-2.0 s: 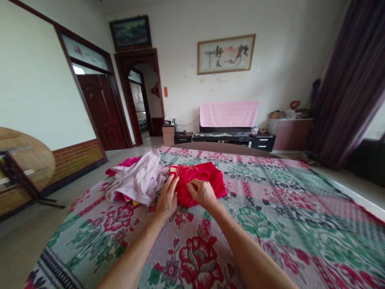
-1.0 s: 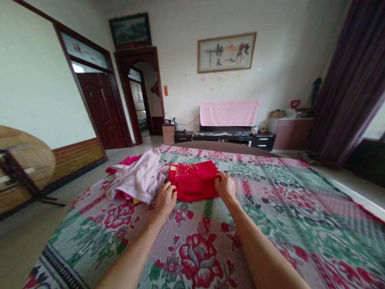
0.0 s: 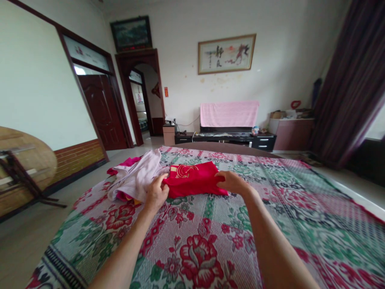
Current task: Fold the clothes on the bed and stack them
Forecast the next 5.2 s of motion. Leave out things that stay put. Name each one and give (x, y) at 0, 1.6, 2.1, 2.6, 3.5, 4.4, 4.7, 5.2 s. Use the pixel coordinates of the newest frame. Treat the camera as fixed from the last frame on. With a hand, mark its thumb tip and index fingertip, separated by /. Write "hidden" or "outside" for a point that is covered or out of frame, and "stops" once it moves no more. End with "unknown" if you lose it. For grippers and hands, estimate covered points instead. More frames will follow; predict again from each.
red T-shirt with gold print: (194, 180) (162, 140) (133, 176) (133, 179) (131, 183) stops
left hand: (165, 184)/(168, 176) (120, 116)/(127, 113) (107, 190)/(111, 192) unknown
right hand: (220, 183)/(213, 180) (160, 85)/(156, 82) (141, 183)/(135, 184) (134, 209)/(127, 202) (209, 177)/(211, 172) (218, 175)/(217, 170) (215, 177)/(219, 165) (218, 173)/(218, 171)

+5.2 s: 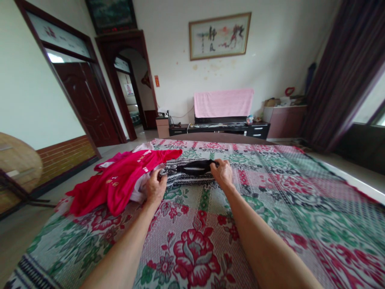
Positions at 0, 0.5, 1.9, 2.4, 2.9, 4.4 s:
black-and-white striped sweater: (189, 173) (190, 172) (198, 208) (129, 130) (121, 180) hidden
left hand: (163, 174)/(163, 169) (165, 176)/(167, 180) (172, 201)/(175, 202) unknown
right hand: (214, 163)/(214, 161) (217, 163)/(215, 164) (214, 186)/(215, 190) (164, 97)/(163, 94) (155, 188)/(150, 186) (171, 189)/(167, 189)

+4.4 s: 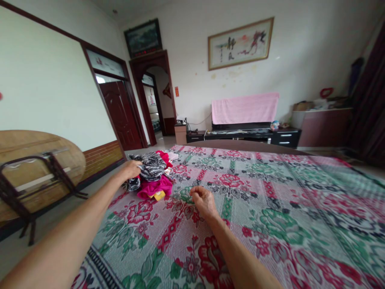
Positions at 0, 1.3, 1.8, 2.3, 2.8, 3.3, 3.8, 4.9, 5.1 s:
black-and-white striped sweater: hidden (137, 183) (137, 183) (137, 183) (137, 183) (137, 183) (137, 183) (140, 175) (143, 176)
right hand: (194, 194)/(190, 193) (240, 208)/(232, 208) (255, 212)/(248, 211) stops

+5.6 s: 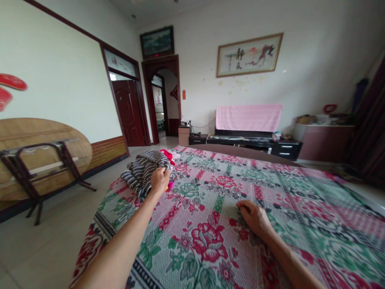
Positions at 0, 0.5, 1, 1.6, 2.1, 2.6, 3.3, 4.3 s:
black-and-white striped sweater: (147, 171) (161, 174) (167, 185) (168, 182) (179, 181) (223, 201) (219, 200) (235, 200)
left hand: (167, 170)/(167, 173) (205, 168)/(206, 174) (221, 186)/(219, 192) (173, 202)/(174, 198) (196, 182)/(197, 188) (211, 190)/(214, 190) (182, 189)/(181, 186) (194, 175)/(196, 171)
right hand: (242, 207)/(236, 207) (242, 207)/(236, 207) (242, 204)/(237, 204) (223, 208)/(219, 195) (239, 184)/(235, 182) unknown

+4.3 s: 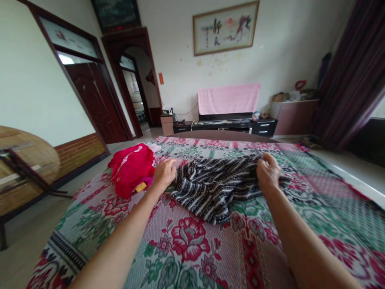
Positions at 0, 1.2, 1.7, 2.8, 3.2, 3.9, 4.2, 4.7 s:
black-and-white striped sweater: (218, 185) (220, 184) (218, 185) (218, 185) (216, 184) (215, 185) (217, 190) (221, 195)
left hand: (173, 167)/(176, 162) (135, 181)/(140, 176) (176, 183)/(179, 175) (175, 182)/(178, 180) (175, 183)/(177, 181) (174, 177)/(175, 177) (181, 178)/(182, 182) (193, 164)/(192, 162)

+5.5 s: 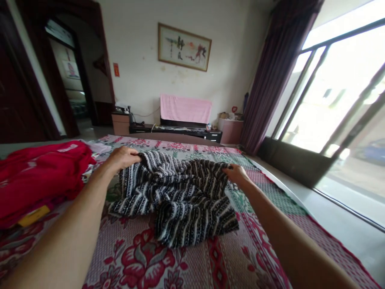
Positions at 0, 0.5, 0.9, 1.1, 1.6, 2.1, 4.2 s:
black-and-white striped sweater: (179, 194) (168, 172) (170, 180) (172, 178) (172, 177) (153, 167) (170, 175)
left hand: (140, 159)/(137, 158) (128, 152)/(122, 139) (151, 171)/(152, 168) (171, 179)/(172, 173) (189, 192)/(191, 193) (146, 159)/(144, 157) (167, 179)/(164, 176)
right hand: (223, 169)/(224, 169) (206, 145)/(204, 135) (217, 171)/(215, 174) (212, 172)/(211, 179) (216, 168)/(215, 165) (213, 173)/(210, 170) (222, 160)/(222, 158)

